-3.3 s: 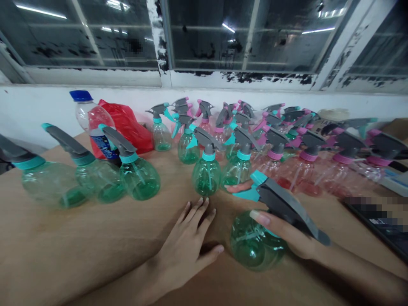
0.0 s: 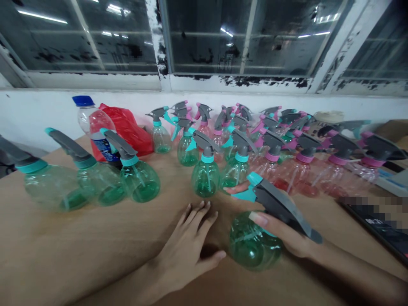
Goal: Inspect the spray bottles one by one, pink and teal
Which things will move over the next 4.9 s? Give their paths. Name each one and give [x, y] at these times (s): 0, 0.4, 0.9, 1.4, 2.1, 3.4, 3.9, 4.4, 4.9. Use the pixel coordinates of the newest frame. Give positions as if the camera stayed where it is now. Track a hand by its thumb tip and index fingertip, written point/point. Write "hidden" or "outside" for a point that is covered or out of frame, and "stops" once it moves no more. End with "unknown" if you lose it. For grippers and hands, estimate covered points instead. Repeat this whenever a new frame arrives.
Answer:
green spray bottle with teal and grey trigger: [258, 229] [219, 231] [167, 194] [172, 174] [172, 172] [172, 172] [175, 171] [206, 170] [206, 172]
green spray bottle with teal and grey trigger: [206, 172] [206, 172] [206, 172] [205, 170] [221, 213] [266, 241] [268, 244] [270, 248] [259, 243]
left hand: [223, 256]/[219, 215] [229, 264]/[215, 213] [178, 207]/[165, 188] [177, 181]/[164, 170] [212, 235]/[196, 195] [184, 210]/[182, 197] [179, 176]/[169, 157] [211, 178]/[200, 159] [195, 205]/[189, 188]
right hand: [246, 217]/[234, 195] [206, 210]/[199, 189] [173, 178]/[178, 152] [201, 146]/[209, 139] [225, 192]/[228, 181] [266, 232]/[253, 212] [265, 232]/[247, 213] [263, 239]/[251, 209] [246, 228]/[233, 204]

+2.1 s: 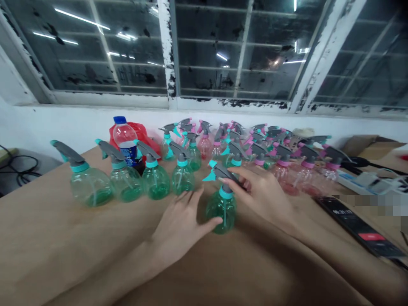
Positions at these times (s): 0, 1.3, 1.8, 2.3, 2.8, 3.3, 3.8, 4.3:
green spray bottle with teal and grey trigger: [183, 173] [183, 173] [186, 173] [210, 172] stops
green spray bottle with teal and grey trigger: [222, 204] [257, 226] [258, 227] [260, 228] [251, 224] [240, 213] stops
left hand: [217, 216]/[204, 188] [195, 200]/[192, 191] [189, 177]/[181, 161] [213, 179]/[205, 164] [202, 199]/[196, 187] [209, 220]/[205, 204] stops
right hand: [225, 181]/[227, 175] [254, 209]/[245, 197] [252, 207]/[241, 198] [251, 210]/[243, 193] [239, 202]/[231, 190] [227, 189]/[224, 189] [224, 193]/[218, 183] [224, 194]/[215, 179]

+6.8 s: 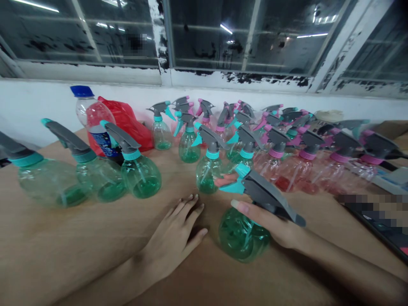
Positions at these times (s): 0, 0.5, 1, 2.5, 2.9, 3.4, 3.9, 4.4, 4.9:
right hand: [231, 206]/[225, 186] [232, 206]/[222, 185] [232, 200]/[229, 199] [234, 204]/[225, 188] [236, 200]/[230, 203] [235, 204]/[221, 185] [234, 203]/[222, 189] [234, 204]/[222, 187] [235, 209]/[224, 190]

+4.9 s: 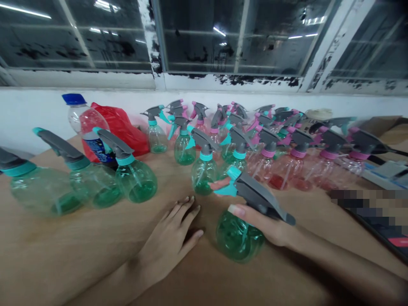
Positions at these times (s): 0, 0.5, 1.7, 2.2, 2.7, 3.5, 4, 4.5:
green spray bottle with teal and grey trigger: [242, 224] [243, 224] [171, 177] [170, 172] stops
green spray bottle with teal and grey trigger: [236, 162] [236, 162] [236, 162] [236, 162] [230, 167] [261, 222] [280, 248] [262, 213]
left hand: [201, 231]/[200, 208] [201, 231]/[199, 209] [137, 264]/[146, 234] [171, 248]/[180, 231] [218, 238]/[227, 227] [274, 256]/[254, 203] [289, 305]/[274, 221] [238, 249]/[233, 212]
right hand: [226, 210]/[216, 192] [231, 225]/[230, 197] [158, 185]/[179, 157] [216, 179]/[219, 176] [230, 165]/[241, 155] [267, 230]/[267, 209] [285, 222]/[268, 201] [258, 189]/[245, 183]

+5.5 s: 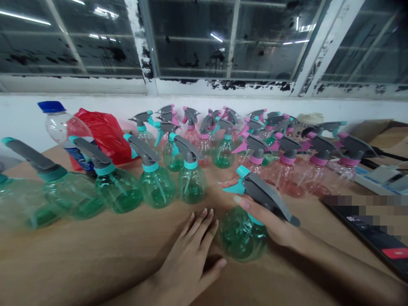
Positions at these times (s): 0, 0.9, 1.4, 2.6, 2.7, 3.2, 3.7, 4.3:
right hand: [235, 200]/[226, 187] [236, 201]/[226, 184] [238, 199]/[230, 197] [237, 202]/[230, 189] [237, 201]/[230, 188] [241, 199]/[234, 200] [238, 203]/[229, 187] [240, 202]/[231, 186]

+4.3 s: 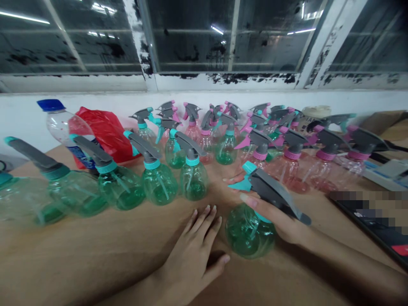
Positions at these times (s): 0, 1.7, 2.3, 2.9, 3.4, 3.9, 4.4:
green spray bottle with teal and grey trigger: [252, 222] [252, 221] [252, 220] [251, 224] [237, 201] [222, 174] [223, 169]
left hand: [227, 258]/[224, 220] [226, 259]/[224, 221] [227, 260]/[224, 222] [226, 257]/[223, 221] [219, 249]/[218, 228] [218, 248]/[218, 228] [215, 248]/[220, 227]
right hand: [242, 199]/[233, 182] [241, 198]/[232, 184] [243, 199]/[232, 184] [241, 222]/[239, 189] [236, 204]/[243, 187] [221, 174]/[230, 165] [263, 171]/[263, 169]

